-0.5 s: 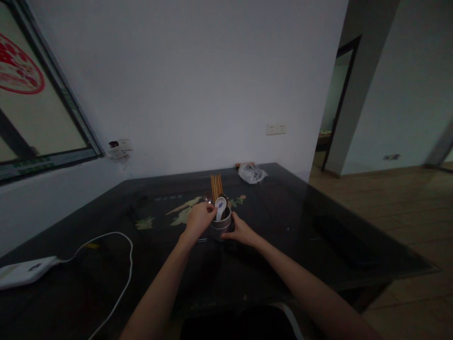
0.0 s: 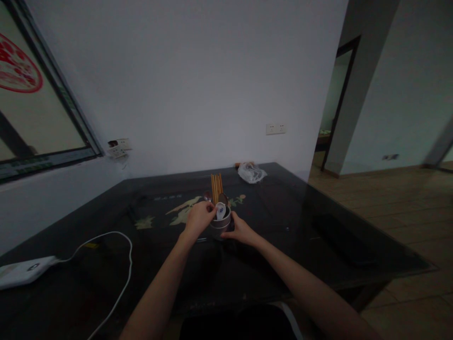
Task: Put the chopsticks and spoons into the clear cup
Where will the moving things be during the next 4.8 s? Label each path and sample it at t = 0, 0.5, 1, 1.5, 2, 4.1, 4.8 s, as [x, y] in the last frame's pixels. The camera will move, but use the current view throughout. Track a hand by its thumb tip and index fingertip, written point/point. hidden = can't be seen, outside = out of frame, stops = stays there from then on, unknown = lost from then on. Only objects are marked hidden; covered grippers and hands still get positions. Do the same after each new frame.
white soup spoon: [220, 212] [220, 212] [220, 212] [220, 212] [221, 211] [242, 193] [262, 196]
clear cup with chopsticks: [221, 223] [220, 223] [220, 223] [220, 222] [223, 221] [245, 204] [264, 206]
left hand: [217, 208]/[215, 213] [211, 202]/[210, 204] [202, 200]/[201, 208] [212, 226]/[214, 228] [216, 226]/[217, 230] [250, 216]/[243, 202] [267, 219]/[260, 202]
right hand: [221, 238]/[223, 214] [221, 238]/[223, 213] [221, 237]/[224, 213] [220, 238]/[223, 215] [221, 235]/[225, 215] [231, 254]/[233, 252] [232, 259]/[235, 258]

